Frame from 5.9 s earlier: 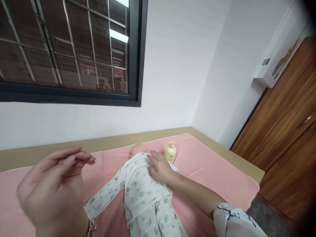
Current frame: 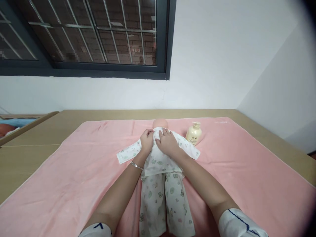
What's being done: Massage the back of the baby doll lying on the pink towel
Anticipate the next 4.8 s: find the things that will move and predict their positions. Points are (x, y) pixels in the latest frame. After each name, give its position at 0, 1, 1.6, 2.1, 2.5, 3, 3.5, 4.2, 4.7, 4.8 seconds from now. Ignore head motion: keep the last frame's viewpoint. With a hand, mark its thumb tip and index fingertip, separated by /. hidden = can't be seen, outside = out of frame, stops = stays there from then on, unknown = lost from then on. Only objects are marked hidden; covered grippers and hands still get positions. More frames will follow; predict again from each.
left hand: (152, 132)/(154, 131) (158, 139)/(156, 133) (158, 141)/(159, 136) (157, 141)/(157, 134) (158, 142)/(158, 136) (157, 141)/(155, 134) (158, 141)/(157, 134) (158, 142)/(159, 136) (159, 142)/(161, 137) (159, 143)/(162, 140)
right hand: (157, 138)/(161, 130) (162, 137)/(165, 130) (162, 141)/(163, 133) (161, 141)/(163, 132) (162, 143)/(163, 134) (161, 142)/(162, 133) (161, 141)/(162, 133) (162, 143)/(164, 134) (164, 141)/(164, 133) (163, 145)/(163, 136)

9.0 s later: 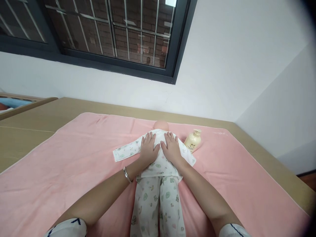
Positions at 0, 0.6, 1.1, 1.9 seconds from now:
right hand: (162, 141)/(165, 134) (162, 142)/(164, 134) (159, 145)/(158, 136) (158, 147)/(157, 139)

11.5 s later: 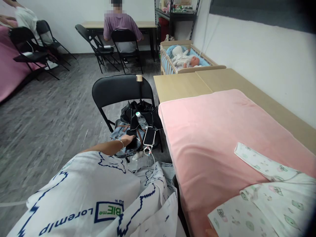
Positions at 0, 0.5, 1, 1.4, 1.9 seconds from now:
black smartphone: (131, 134) (143, 138) (167, 147) (174, 155) (175, 158)

